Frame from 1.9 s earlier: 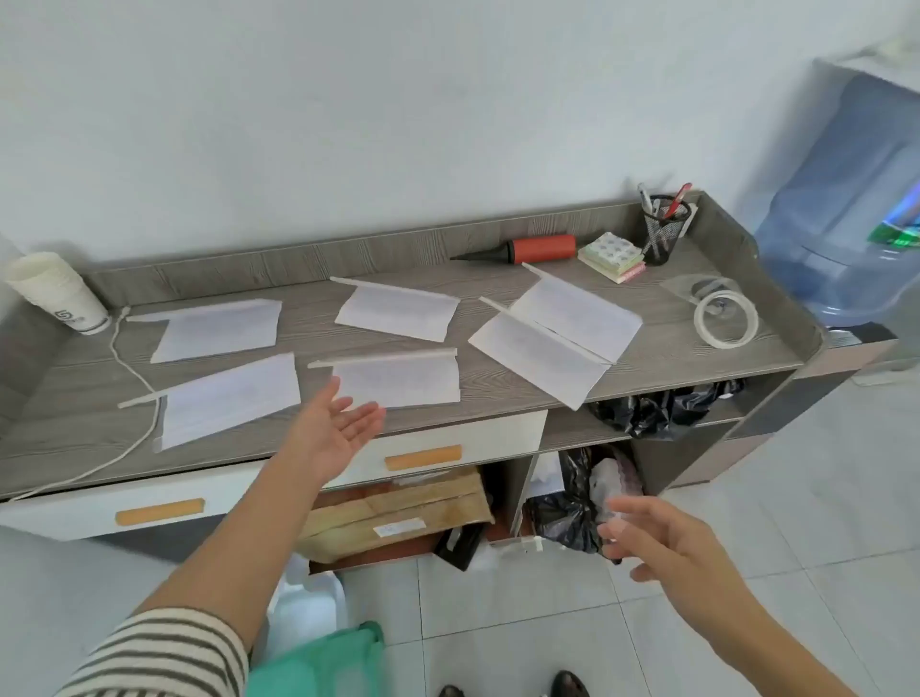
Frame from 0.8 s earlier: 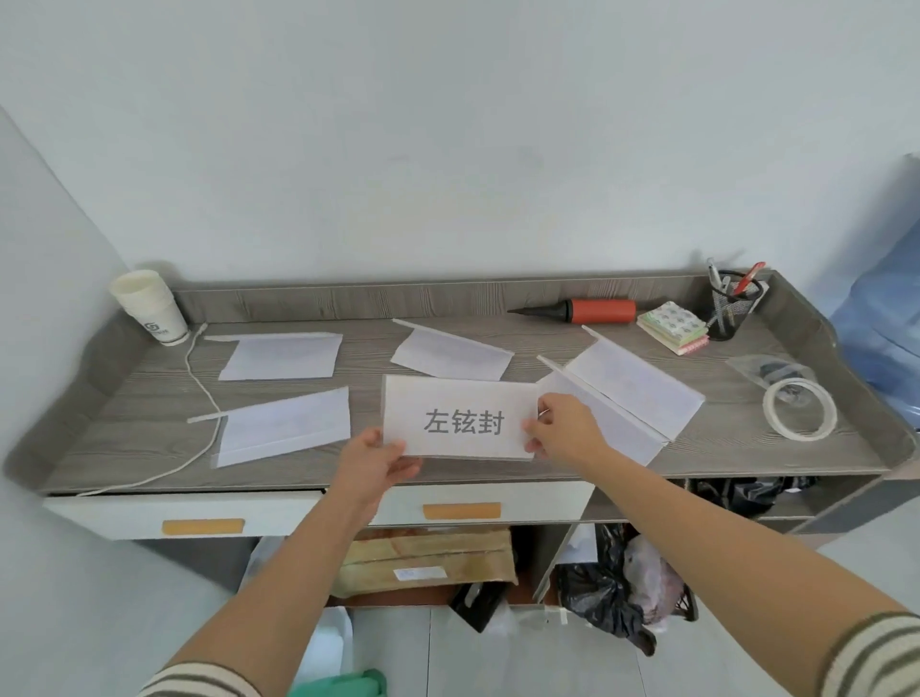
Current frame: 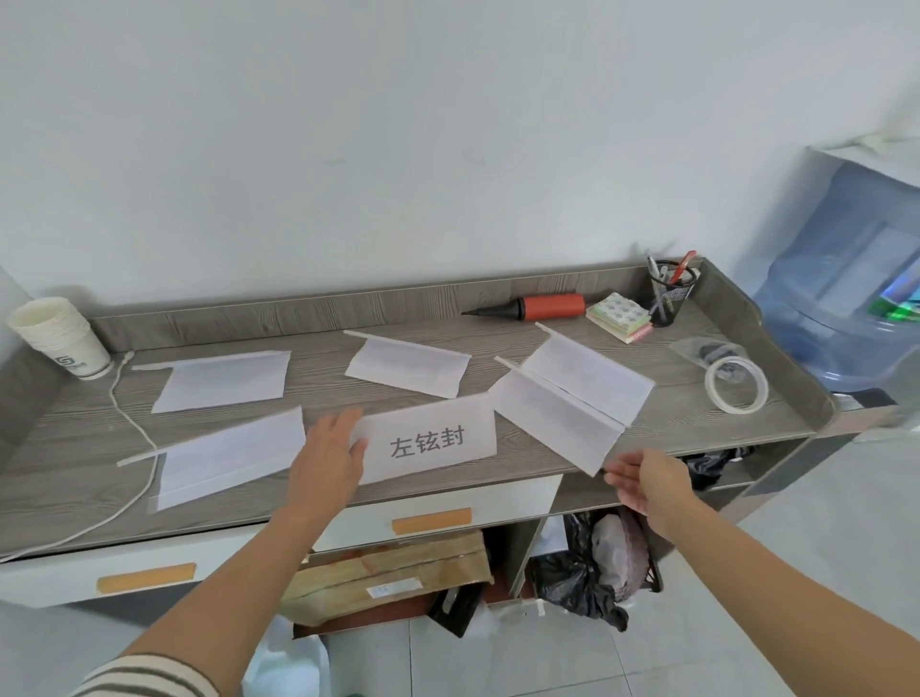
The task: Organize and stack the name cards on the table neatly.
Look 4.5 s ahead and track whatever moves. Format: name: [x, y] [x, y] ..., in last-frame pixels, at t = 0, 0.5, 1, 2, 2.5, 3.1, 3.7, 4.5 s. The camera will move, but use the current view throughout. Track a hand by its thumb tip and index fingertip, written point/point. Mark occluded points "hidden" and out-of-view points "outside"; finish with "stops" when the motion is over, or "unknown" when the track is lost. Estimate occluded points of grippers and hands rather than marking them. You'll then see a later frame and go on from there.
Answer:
white name card 李国杰: [556, 417] [556, 394] [422, 402] [463, 389] [447, 393] [447, 393] hidden hidden
white name card 左亮平: [591, 374] [591, 374] [591, 374] [591, 374] [558, 311] [455, 322] [444, 376] [442, 373]
white name card 余世芬: [408, 364] [408, 364] [408, 364] [408, 364] [408, 364] [408, 364] [408, 364] [411, 326]
left hand: [361, 437]/[358, 410] [358, 433]/[361, 409] [341, 422]/[336, 403] [402, 381]/[408, 382] [389, 334]/[391, 345] [397, 342]/[402, 332] [392, 382]/[378, 354] [392, 376]/[396, 363]
right hand: [640, 454]/[620, 463] [614, 428]/[612, 430] [496, 405]/[492, 405] [568, 344]/[576, 321] [606, 317]/[593, 298] [497, 351]/[524, 285] [500, 362]/[501, 351] [456, 314]/[457, 319]

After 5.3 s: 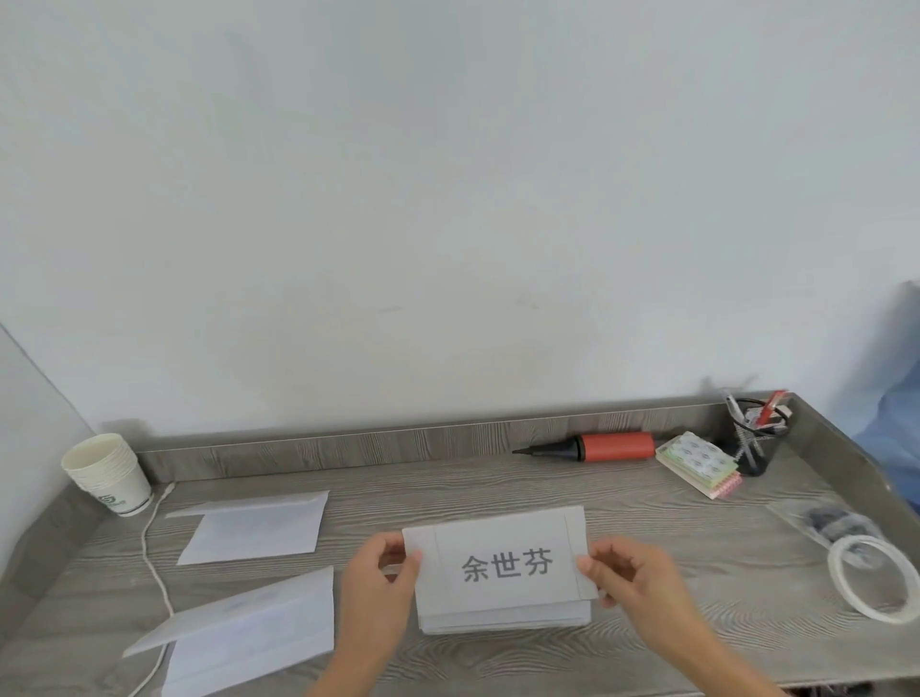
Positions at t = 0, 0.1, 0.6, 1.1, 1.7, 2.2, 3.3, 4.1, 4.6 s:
white name card 余世芬: [499, 562] [503, 578] [501, 583] [501, 583] [501, 583] hidden hidden hidden hidden
white name card 李杰: [244, 631] [244, 631] [244, 631] [244, 624] [442, 492] [500, 568] [489, 582] stops
white name card 张春源: [253, 526] [253, 526] [253, 526] [253, 526] [253, 526] [253, 526] [253, 526] [441, 464] [495, 553]
left hand: [416, 552]/[419, 541] [418, 561]/[414, 541] [338, 562]/[347, 586] [274, 598]/[281, 601] [469, 555]/[475, 543] [399, 527]/[396, 500] [241, 498]/[254, 515] [419, 502]/[438, 484] [395, 534]/[400, 539]
right hand: [581, 564]/[579, 574] [578, 578]/[594, 590] [475, 549]/[476, 522] [472, 547]/[493, 552] [513, 494]/[506, 478] [548, 537]/[539, 519] [504, 510]/[509, 520] [517, 458]/[515, 486] [564, 512]/[569, 542]

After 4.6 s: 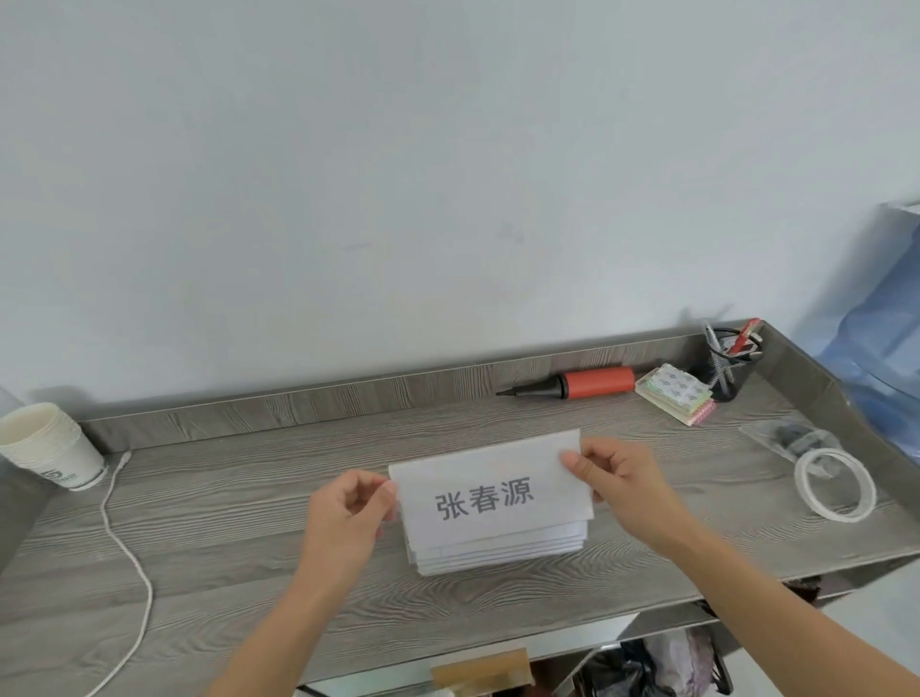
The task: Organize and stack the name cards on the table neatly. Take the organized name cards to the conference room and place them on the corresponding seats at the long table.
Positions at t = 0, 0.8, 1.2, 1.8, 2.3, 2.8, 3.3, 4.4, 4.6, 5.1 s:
white name card 张春源: [490, 494] [490, 495] [503, 509] outside hidden hidden hidden hidden hidden hidden
left hand: [388, 485]/[395, 490] [427, 451]/[434, 468] [438, 442]/[449, 452] outside unknown
right hand: [564, 449]/[567, 478] [540, 462]/[549, 443] [562, 492]/[573, 480] outside unknown

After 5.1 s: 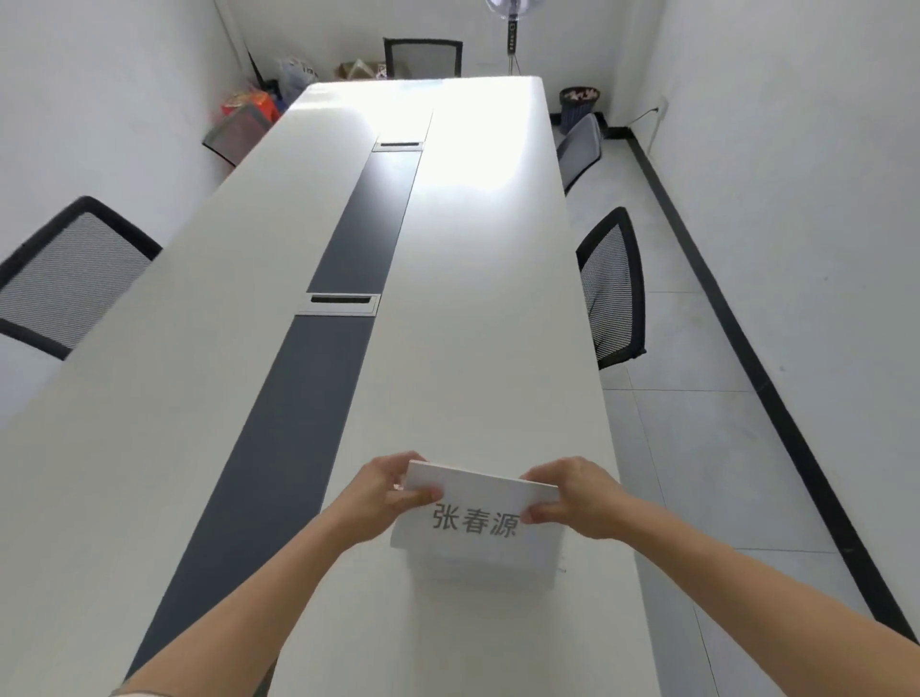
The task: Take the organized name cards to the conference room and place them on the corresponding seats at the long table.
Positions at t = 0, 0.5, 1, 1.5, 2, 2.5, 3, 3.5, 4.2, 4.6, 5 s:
white name card 余世芬: hidden hidden hidden hidden hidden hidden hidden [473, 561] [487, 552] [487, 519] [367, 575]
white name card 李杰: [483, 571] [483, 571] [483, 571] [483, 571] [483, 571] [483, 571] [489, 552] [510, 487] [365, 599] [352, 612] outside
white name card 张春源: [479, 517] [388, 432] [307, 409] [293, 390] stops
left hand: [445, 491]/[435, 489] [256, 451]/[265, 454] [254, 517]/[232, 506] [252, 514]/[237, 508] [259, 521]/[238, 512] [374, 519]/[376, 477] [408, 543]/[411, 500] [418, 487]/[411, 451] [270, 634]/[297, 609] [254, 674]/[274, 661] outside
right hand: [521, 517]/[514, 495] [414, 424]/[417, 415] [320, 395]/[325, 390] [311, 382]/[304, 354] [319, 380]/[319, 352] [439, 442]/[458, 444] [522, 565]/[528, 515] [561, 494]/[551, 481] [530, 586]/[536, 522] [532, 515]/[543, 503] [432, 539]/[435, 542]

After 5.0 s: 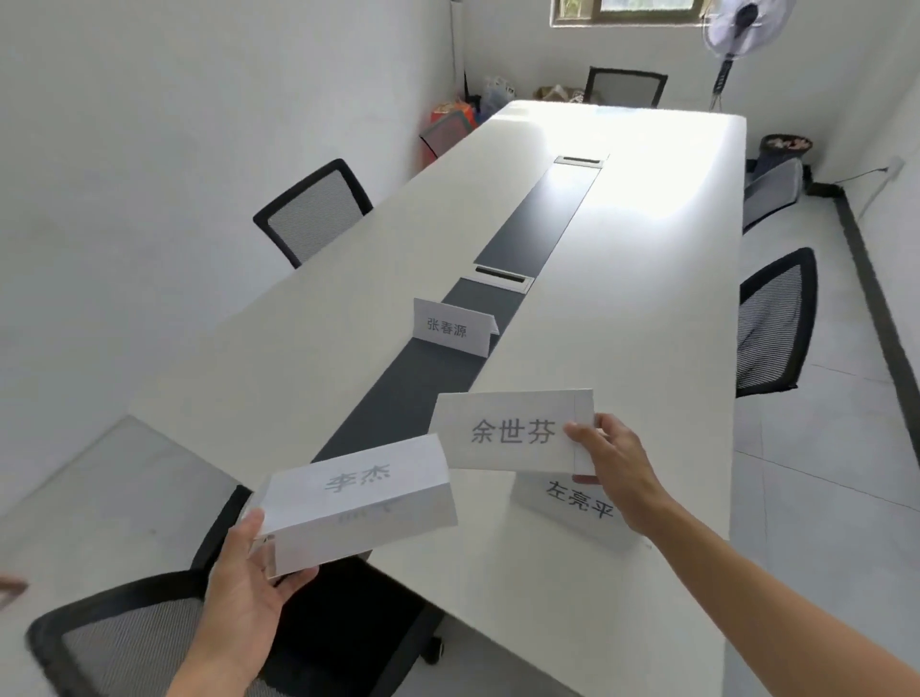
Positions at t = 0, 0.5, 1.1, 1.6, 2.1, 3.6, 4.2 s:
white name card 余世芬: [513, 431] [172, 677] outside outside outside [257, 217] [352, 207]
white name card 李杰: [355, 500] outside outside outside outside [234, 205] [326, 179]
left hand: [262, 509]/[290, 492] outside outside outside outside [169, 150]/[175, 155] [278, 119]/[280, 122]
right hand: [568, 425]/[569, 430] [210, 662]/[214, 659] outside outside outside [211, 184]/[224, 194] [311, 171]/[315, 174]

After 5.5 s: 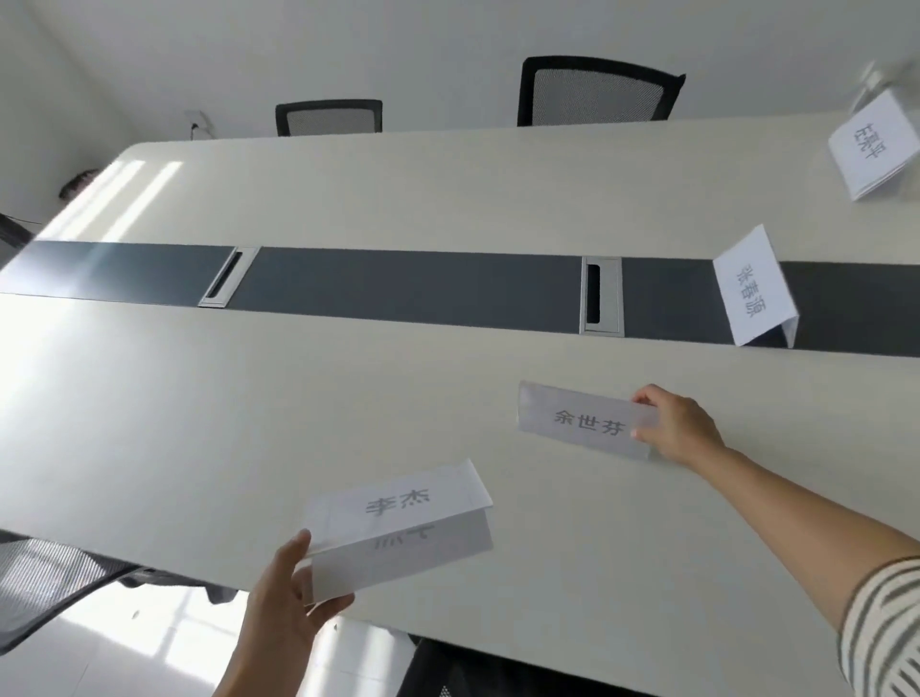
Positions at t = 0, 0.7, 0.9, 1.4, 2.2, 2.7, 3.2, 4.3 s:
white name card 余世芬: [586, 420] [589, 361] [585, 358] [568, 346] [568, 346] hidden hidden hidden
white name card 李杰: [398, 527] [396, 517] [394, 521] [379, 530] outside outside outside [122, 335]
left hand: [310, 538]/[324, 540] [319, 526]/[333, 534] [320, 533]/[336, 537] [294, 552]/[315, 552] outside outside outside [47, 405]/[46, 389]
right hand: [634, 437]/[634, 410] [601, 347]/[588, 330] [594, 345]/[583, 321] [562, 343]/[557, 310] outside outside outside [117, 330]/[134, 313]

